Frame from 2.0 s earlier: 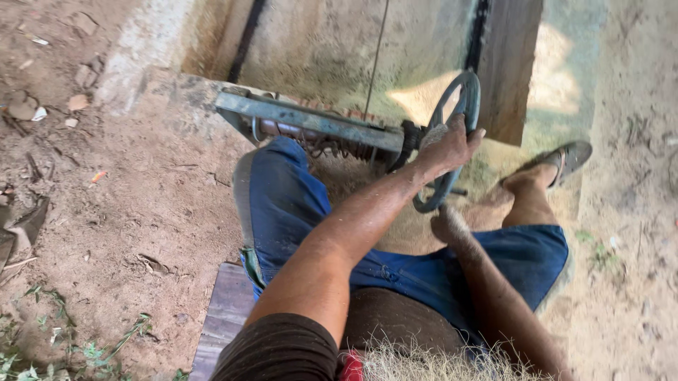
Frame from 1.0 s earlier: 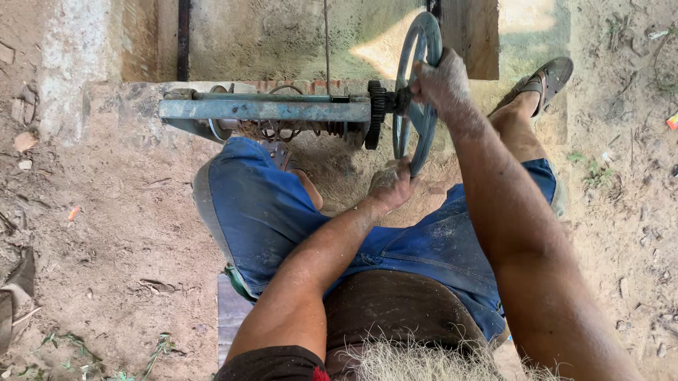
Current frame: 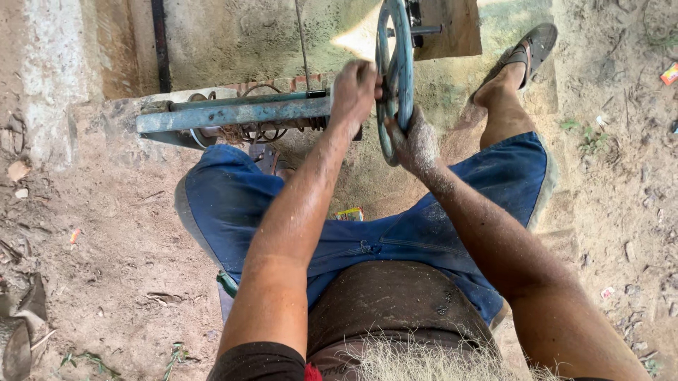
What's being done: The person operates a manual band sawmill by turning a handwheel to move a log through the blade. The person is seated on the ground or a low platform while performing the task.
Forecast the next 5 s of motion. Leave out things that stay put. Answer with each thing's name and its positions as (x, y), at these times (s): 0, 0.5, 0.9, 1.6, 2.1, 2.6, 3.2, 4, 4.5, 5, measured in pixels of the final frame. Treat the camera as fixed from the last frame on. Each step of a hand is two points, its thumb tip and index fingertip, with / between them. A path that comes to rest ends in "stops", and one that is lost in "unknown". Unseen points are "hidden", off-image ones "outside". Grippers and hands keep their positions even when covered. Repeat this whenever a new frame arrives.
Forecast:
left hand: (372, 68)/(375, 69) (414, 16)/(396, 23) (410, 46)/(399, 41) (419, 107)/(406, 86) (407, 154)/(401, 131) (384, 96)/(383, 83) (414, 38)/(400, 48) (422, 131)/(402, 114) (381, 163)/(380, 154) (383, 144)/(382, 133)
right hand: (389, 121)/(400, 115) (385, 148)/(395, 150) (383, 158)/(391, 154) (437, 33)/(435, 39) (432, 69)/(431, 42) (430, 110)/(430, 72) (423, 156)/(425, 107) (418, 104)/(413, 99) (393, 34)/(399, 43) (393, 84)/(404, 84)

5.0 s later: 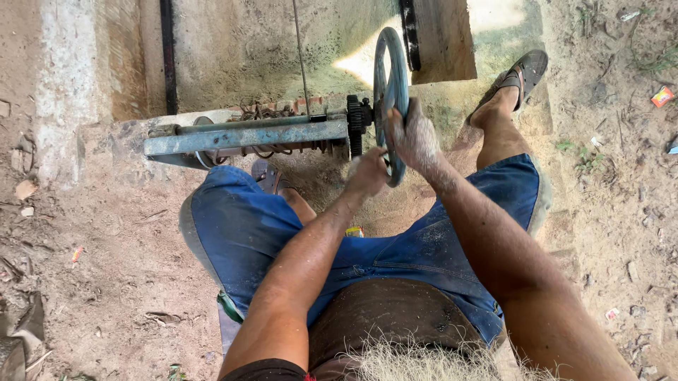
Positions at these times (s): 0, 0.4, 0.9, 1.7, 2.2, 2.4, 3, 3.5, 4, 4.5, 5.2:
blue metal handwheel with crank handle: (391, 107) (403, 108) (411, 107) (397, 104) (401, 110) (401, 108) (401, 108) (397, 106) (398, 104) (394, 101) (404, 115)
left hand: (384, 165)/(382, 154) (404, 100)/(400, 99) (433, 73)/(446, 51) (433, 139)/(422, 137) (425, 168)/(413, 162) (421, 174)/(411, 167) (386, 118)/(393, 117) (422, 53)/(402, 62) (404, 92)/(426, 71) (404, 126)/(420, 102) (414, 177)/(401, 162)
right hand: (392, 109)/(403, 109) (406, 149)/(408, 146) (409, 167)/(414, 160) (427, 57)/(427, 63) (407, 65)/(416, 66) (412, 73)/(424, 68) (407, 113)/(423, 92) (399, 134)/(414, 113) (397, 156)/(410, 132) (426, 146)/(419, 131) (395, 79)/(414, 67)

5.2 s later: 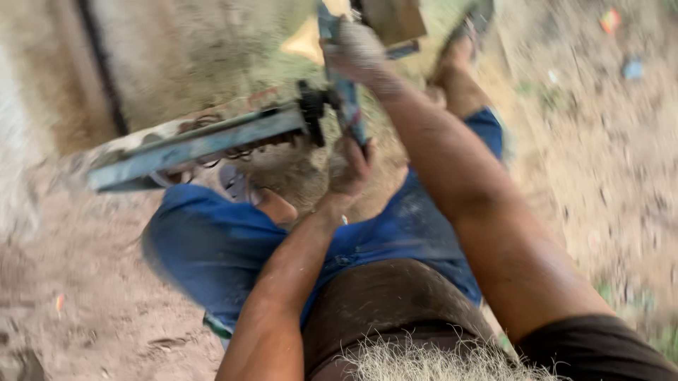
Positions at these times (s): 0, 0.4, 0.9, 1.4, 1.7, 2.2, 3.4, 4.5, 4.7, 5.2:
blue metal handwheel with crank handle: (342, 76) (328, 67) (323, 69) (330, 59) stops
left hand: (371, 139)/(352, 128) (365, 144)/(345, 125) (310, 108)/(314, 105) (309, 17)/(304, 23) (331, 21)/(322, 41) (353, 86)/(338, 57) (343, 110)/(351, 102) (339, 27)/(328, 14) (325, 42)/(340, 18) (361, 80)/(342, 69)
right hand: (321, 39)/(338, 20) (313, 60)/(330, 20) (317, 112)/(330, 64) (337, 135)/(338, 88) (343, 155)/(340, 98) (368, 121)/(354, 106) (319, 44)/(327, 25) (338, 108)/(341, 104) (349, 129)/(353, 115) (355, 20)/(356, 28)

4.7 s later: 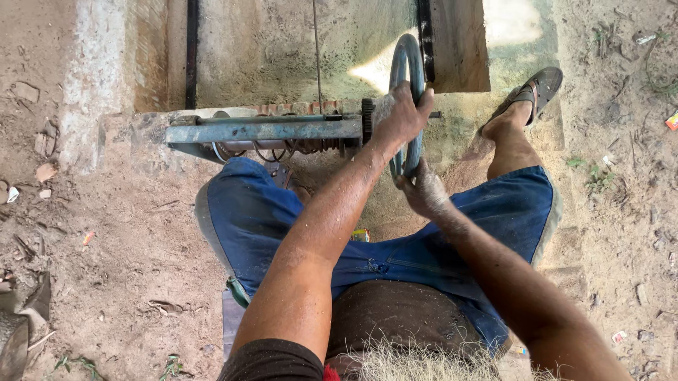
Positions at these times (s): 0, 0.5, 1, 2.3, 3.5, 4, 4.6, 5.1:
blue metal handwheel with crank handle: (407, 110) (407, 113) (407, 114) (408, 112) (409, 109) (421, 107) (419, 118) (408, 121)
left hand: (404, 100)/(424, 85) (429, 142)/(414, 127) (415, 171)/(417, 155) (396, 98)/(398, 102) (435, 119)/(413, 92) (446, 164)/(434, 139) (428, 190)/(423, 177) (401, 186)/(401, 183)
right hand: (401, 179)/(408, 168) (440, 92)/(437, 97) (408, 68)/(419, 67) (406, 143)/(424, 113) (428, 171)/(419, 166) (441, 78)/(460, 62) (418, 62)/(415, 72) (415, 111)/(416, 110)

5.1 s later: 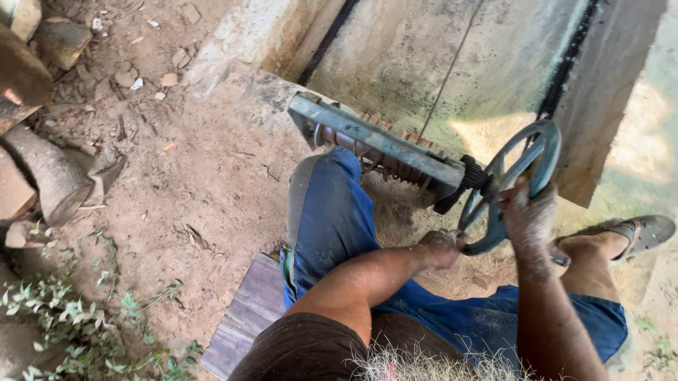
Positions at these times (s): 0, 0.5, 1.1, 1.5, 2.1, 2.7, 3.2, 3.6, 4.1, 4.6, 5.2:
blue metal handwheel with crank handle: (510, 187) (501, 183) (500, 183) (503, 186) (501, 176) (502, 184) (499, 182) (498, 181) (496, 182) (496, 182) (501, 176)
left hand: (463, 242)/(460, 239) (486, 175)/(484, 176) (545, 166)/(521, 144) (528, 201)/(523, 180) (503, 236)/(503, 206) (478, 263)/(473, 252) (457, 231)/(454, 228) (487, 175)/(488, 177) (545, 143)/(513, 138) (499, 177)/(527, 170) (510, 218)/(502, 188)
right hand: (522, 181)/(522, 181) (472, 224)/(476, 226) (455, 248)/(453, 235) (505, 213)/(504, 206) (524, 136)/(524, 143) (520, 160)/(520, 160) (499, 183)/(507, 186) (483, 204)/(490, 203) (469, 219)/(480, 218) (467, 247)/(466, 239) (543, 175)/(558, 149)

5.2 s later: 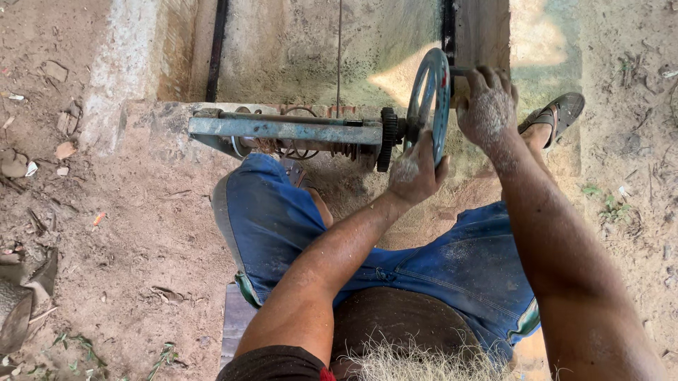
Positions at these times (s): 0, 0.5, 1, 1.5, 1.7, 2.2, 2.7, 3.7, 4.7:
left hand: (448, 157)/(432, 130) (441, 190)/(429, 157) (429, 195)/(422, 173) (421, 147)/(419, 126) (432, 117)/(426, 101) (441, 76)/(423, 87) (418, 127)/(441, 111) (412, 177)/(425, 174) (413, 115)/(416, 114)
right hand: (466, 101)/(470, 71) (455, 111)/(466, 82) (452, 124)/(454, 118) (440, 167)/(438, 161) (434, 177)/(428, 172) (422, 178)/(412, 173) (423, 164)/(418, 159) (420, 86)/(429, 85) (411, 173)/(411, 168)

